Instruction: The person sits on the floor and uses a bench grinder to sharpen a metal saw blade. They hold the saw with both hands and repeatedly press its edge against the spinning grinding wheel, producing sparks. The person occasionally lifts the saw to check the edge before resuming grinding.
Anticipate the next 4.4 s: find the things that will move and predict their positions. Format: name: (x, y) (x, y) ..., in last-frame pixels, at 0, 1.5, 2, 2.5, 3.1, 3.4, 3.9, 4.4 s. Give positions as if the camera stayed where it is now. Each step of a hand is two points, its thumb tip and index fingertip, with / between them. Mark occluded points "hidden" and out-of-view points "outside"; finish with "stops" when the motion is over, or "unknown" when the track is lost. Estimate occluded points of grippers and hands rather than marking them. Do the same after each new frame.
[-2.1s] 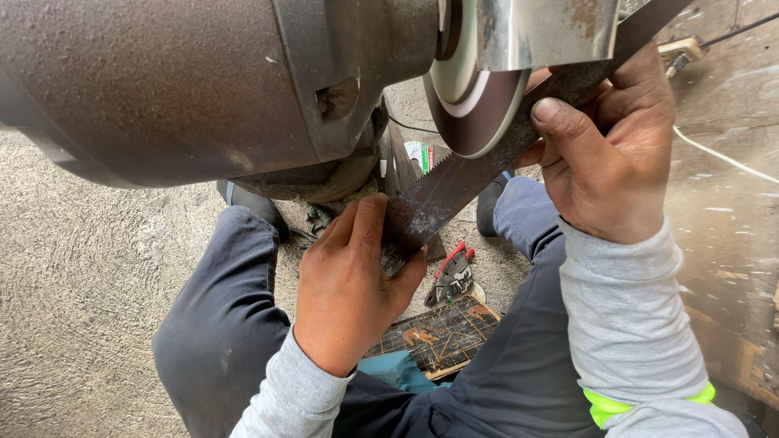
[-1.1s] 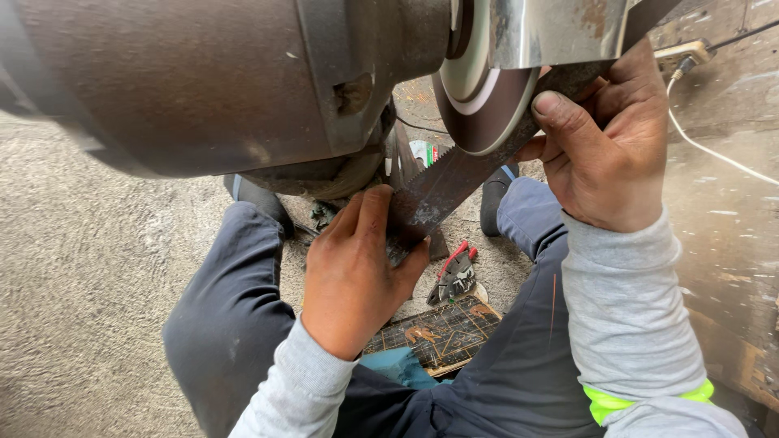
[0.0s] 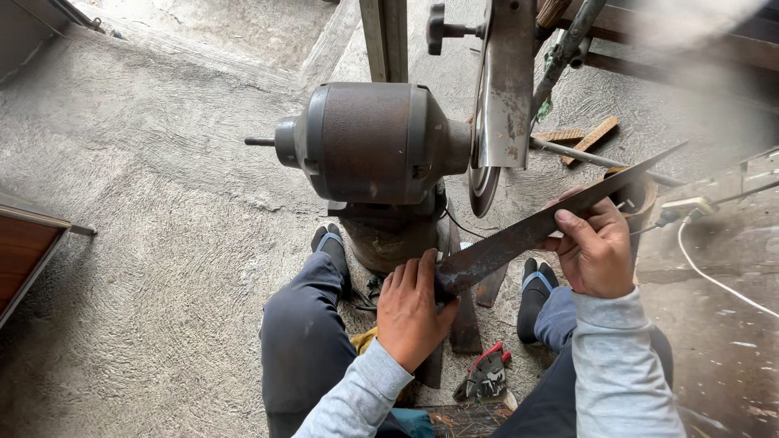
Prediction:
long tapered metal saw blade: (523, 236) (528, 243) (518, 242) (537, 226) (531, 221) stops
left hand: (454, 304)/(429, 248) (429, 279)/(416, 239) (425, 280)/(411, 237) (475, 278)/(465, 230) (466, 273)/(459, 229) stops
right hand: (565, 214)/(565, 197) (608, 231)/(608, 218) (607, 232)/(604, 223) (578, 214)/(582, 194) (578, 203)/(583, 188) (578, 203)/(584, 185) (579, 205)/(591, 183) (578, 204)/(592, 181)

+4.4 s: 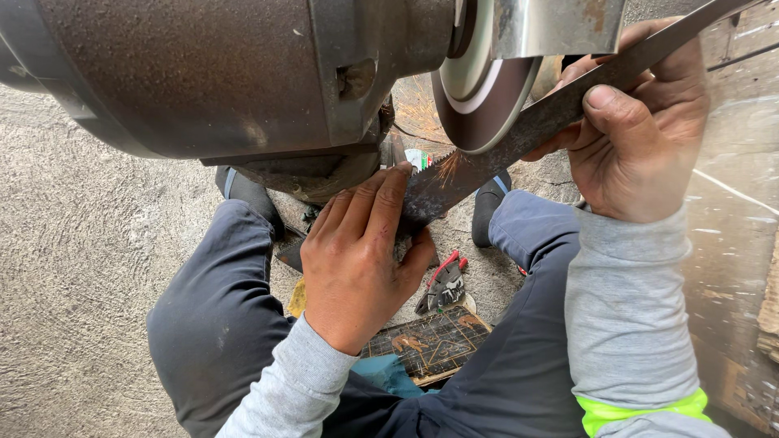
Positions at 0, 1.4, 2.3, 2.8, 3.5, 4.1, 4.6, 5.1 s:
long tapered metal saw blade: (516, 136) (514, 138) (510, 141) (511, 143) (511, 145) (508, 148) stops
right hand: (601, 92)/(622, 47) (598, 92)/(620, 38) (591, 86)/(606, 29) (590, 90)/(593, 43) (593, 88)/(600, 25) (589, 94)/(596, 31) (586, 90)/(594, 40) (586, 92)/(591, 41)

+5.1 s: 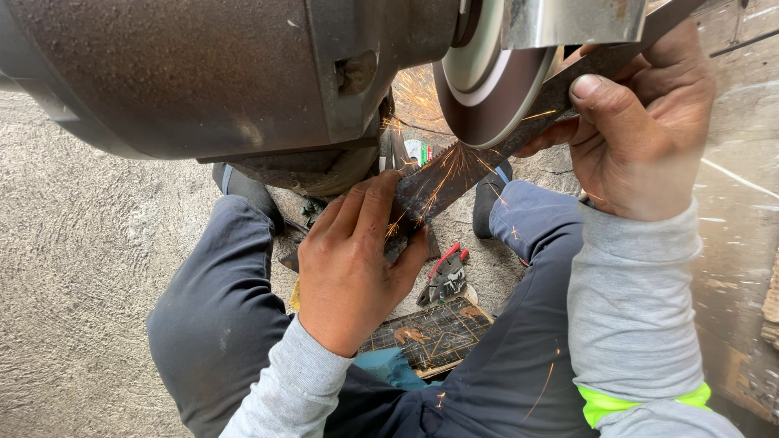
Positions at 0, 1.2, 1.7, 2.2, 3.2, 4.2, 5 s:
long tapered metal saw blade: (505, 140) (501, 144) (500, 145) (498, 148) (494, 152) (490, 155) (488, 157)
left hand: (419, 229)/(392, 171) (416, 230)/(389, 171) (415, 231)/(388, 173) (416, 235)/(386, 174) (415, 236)/(385, 178) (412, 238)/(382, 180) (410, 241)/(382, 184)
right hand: (590, 76)/(595, 21) (580, 80)/(594, 43) (582, 83)/(594, 20) (580, 83)/(593, 25) (577, 89)/(595, 35) (571, 91)/(586, 52) (567, 93)/(582, 53)

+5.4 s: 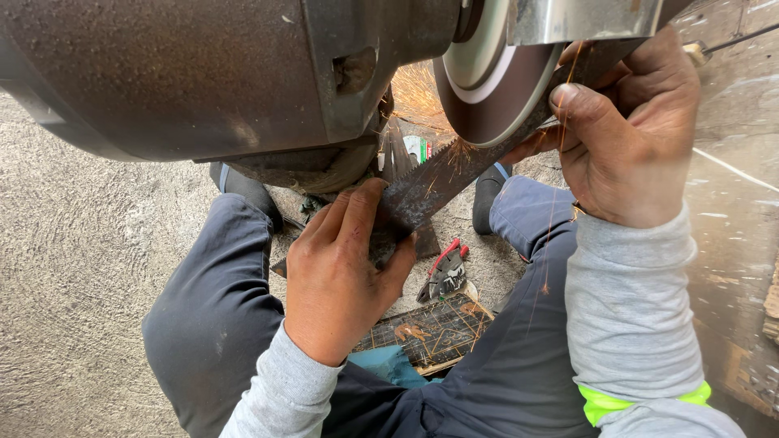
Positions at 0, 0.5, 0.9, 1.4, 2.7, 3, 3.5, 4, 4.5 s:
long tapered metal saw blade: (484, 155) (482, 152) (480, 157) (480, 157) (474, 160) (473, 162) stops
right hand: (565, 88)/(580, 48) (564, 94)/(586, 47) (563, 98)/(582, 54) (563, 88)/(585, 36) (558, 94)/(577, 46) (557, 103)/(574, 53) stops

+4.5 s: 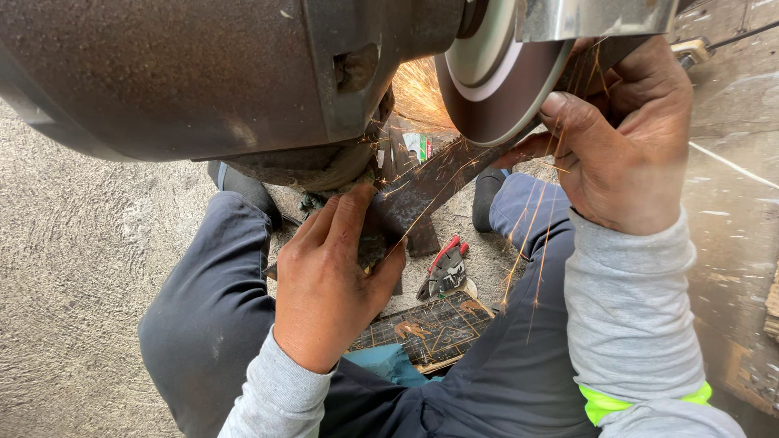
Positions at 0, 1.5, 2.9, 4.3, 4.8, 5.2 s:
long tapered metal saw blade: (467, 161) (460, 165) (457, 168) (453, 169) stops
right hand: (554, 96)/(571, 41) (544, 103)/(557, 57) (541, 105)/(554, 56) (536, 110)/(551, 56) (538, 115)/(557, 53) (530, 113)/(545, 66)

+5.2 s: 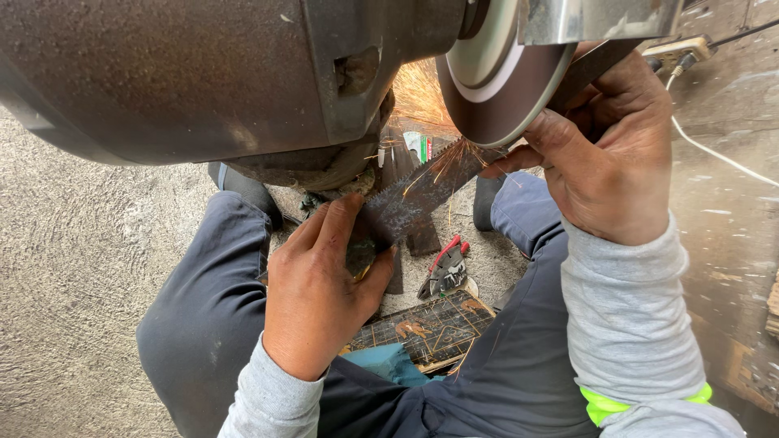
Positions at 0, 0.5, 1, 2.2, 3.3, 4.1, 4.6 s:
long tapered metal saw blade: (450, 170) (457, 172) (463, 157) (460, 164) (453, 164) stops
left hand: (386, 254)/(358, 195) (408, 242)/(375, 156) (407, 226)/(402, 152) (417, 221)/(405, 151) (414, 220)/(401, 151) stops
right hand: (530, 112)/(545, 64) (539, 121)/(550, 84) (570, 94)/(574, 58) (596, 83)/(613, 35) (583, 73)/(604, 6) (590, 82)/(609, 25) (587, 78)/(606, 11)

